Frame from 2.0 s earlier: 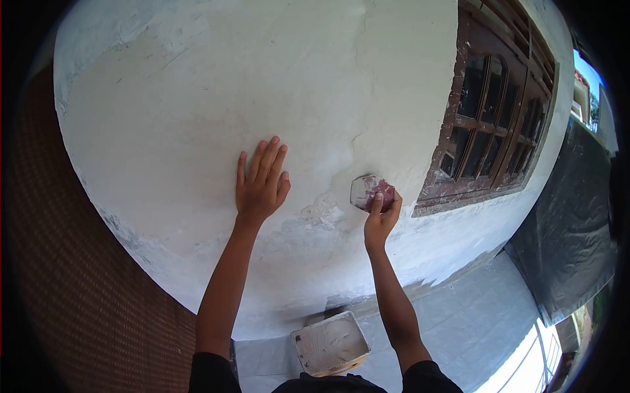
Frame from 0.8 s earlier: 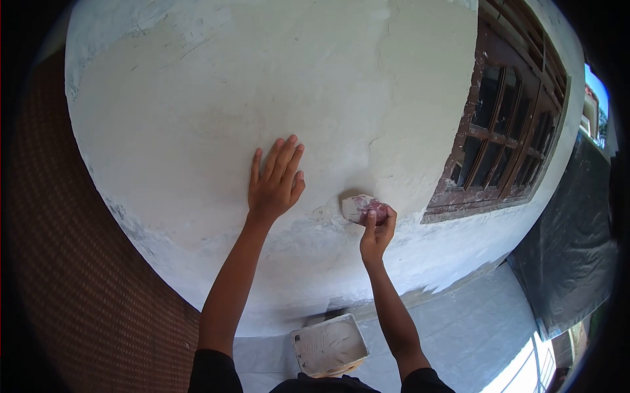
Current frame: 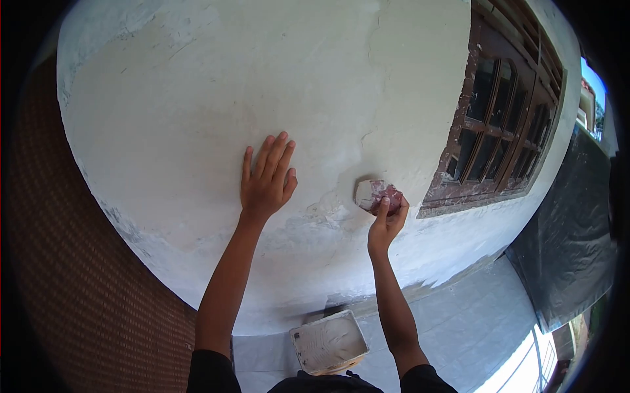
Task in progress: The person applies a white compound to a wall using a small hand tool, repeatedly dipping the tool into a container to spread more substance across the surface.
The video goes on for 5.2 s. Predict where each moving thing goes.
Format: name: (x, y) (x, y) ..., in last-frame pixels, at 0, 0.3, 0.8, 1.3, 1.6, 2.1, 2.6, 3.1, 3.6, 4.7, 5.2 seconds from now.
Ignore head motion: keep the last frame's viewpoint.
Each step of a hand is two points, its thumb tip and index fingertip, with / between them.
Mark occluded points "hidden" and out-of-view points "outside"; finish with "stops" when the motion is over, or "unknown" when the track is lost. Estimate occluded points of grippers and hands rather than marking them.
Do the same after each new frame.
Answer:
small red putty scraper: (378, 196) (400, 194) (353, 207) (390, 195) (383, 197) (354, 202) (407, 192) (408, 193) (376, 206) (362, 198) (340, 215)
right hand: (385, 200)/(392, 193) (404, 198)/(410, 194) (367, 207)/(375, 199) (392, 199)/(397, 194) (393, 200)/(398, 195) (361, 206)/(368, 197) (414, 194)/(419, 191) (421, 198)/(426, 194) (384, 207)/(390, 200) (365, 202)/(376, 193) (347, 218)/(355, 209)

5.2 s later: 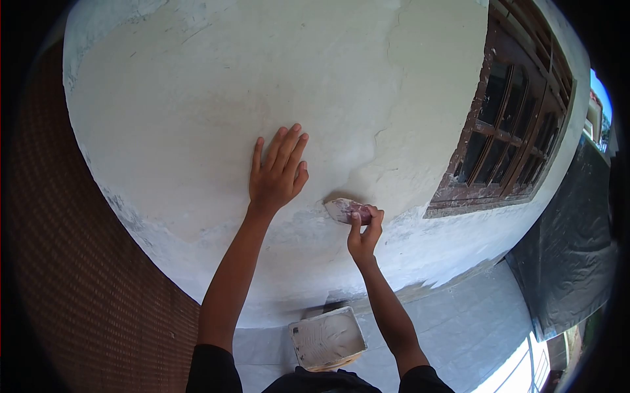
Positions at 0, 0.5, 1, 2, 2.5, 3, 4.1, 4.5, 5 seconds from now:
small red putty scraper: (348, 211) (384, 202) (386, 196) (348, 214) (371, 200) (354, 205) (402, 194) (414, 199) (395, 237)
left hand: (299, 162)/(304, 137) (299, 161)/(304, 137) (299, 161)/(304, 137) (298, 164)/(303, 138) (295, 171)/(298, 145) (294, 173)/(295, 148) (294, 175)/(294, 150) (295, 185)/(295, 160) (292, 231)/(287, 205)
right hand: (355, 214)/(364, 206) (389, 205)/(399, 201) (395, 200)/(403, 195) (365, 214)/(371, 206) (377, 202)/(385, 197) (361, 207)/(369, 198) (413, 197)/(415, 193) (423, 203)/(427, 200) (403, 239)/(404, 233)

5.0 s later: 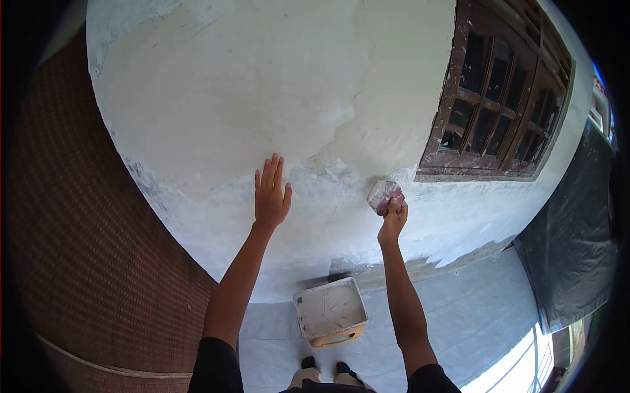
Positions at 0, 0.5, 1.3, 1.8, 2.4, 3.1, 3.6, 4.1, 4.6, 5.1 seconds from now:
small red putty scraper: (386, 197) (351, 254) (338, 314) (321, 323) (312, 323) (308, 327) (305, 330) (306, 329) (304, 330) (300, 324)
left hand: (286, 183)/(281, 159) (288, 267)/(280, 254) (299, 336)/(294, 331) (296, 339)/(294, 333) unknown
right hand: (393, 199)/(395, 195) (361, 252)/(358, 248) (342, 311)/(341, 309) (325, 321)/(325, 317) (316, 320)/(314, 316) (310, 323)/(307, 321) (309, 326)/(305, 326) (310, 326)/(306, 325) (307, 325)/(303, 324) (303, 318)/(301, 317)

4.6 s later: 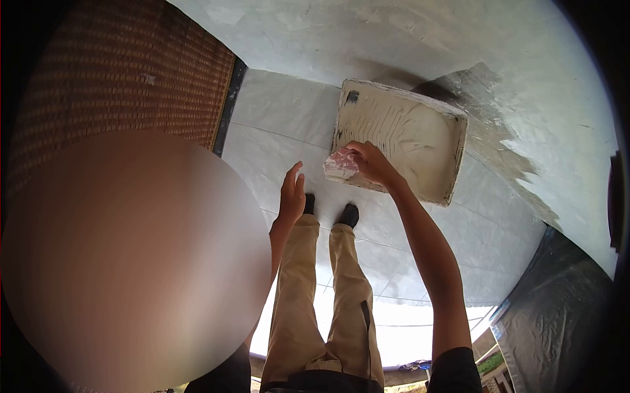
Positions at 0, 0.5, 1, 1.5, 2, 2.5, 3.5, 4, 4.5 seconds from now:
left hand: (300, 176)/(301, 163) (286, 165)/(290, 152) outside unknown

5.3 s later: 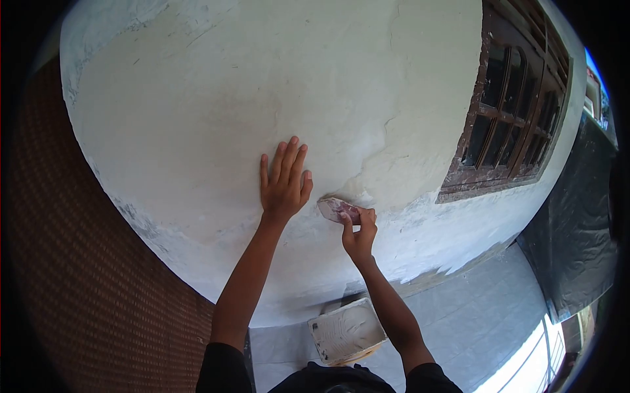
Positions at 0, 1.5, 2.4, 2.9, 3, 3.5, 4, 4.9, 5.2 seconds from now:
small red putty scraper: (340, 211) (387, 191) (421, 189) (390, 189) (365, 195) (348, 206) (348, 208) (352, 210) (413, 195)
right hand: (346, 215)/(351, 208) (391, 193)/(396, 190) (429, 191)/(432, 188) (394, 190)/(400, 183) (371, 198)/(380, 187) (352, 210)/(360, 201) (353, 210)/(361, 206) (357, 213)/(363, 206) (422, 199)/(424, 197)

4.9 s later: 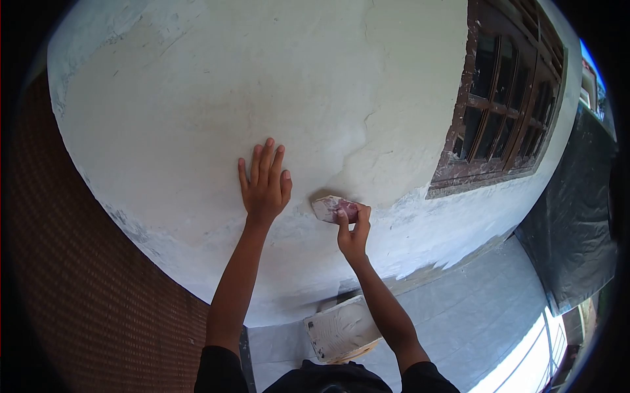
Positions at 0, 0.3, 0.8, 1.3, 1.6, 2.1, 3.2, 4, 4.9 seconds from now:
small red putty scraper: (336, 209) (400, 192) (394, 198) (375, 204) (354, 204) (376, 201) (380, 199) (369, 203) (353, 210)
right hand: (341, 211)/(347, 205) (409, 195)/(412, 193) (400, 199)/(404, 194) (381, 206)/(386, 201) (357, 207)/(368, 201) (382, 202)/(388, 198) (388, 200)/(393, 194) (373, 204)/(380, 198) (358, 211)/(365, 207)

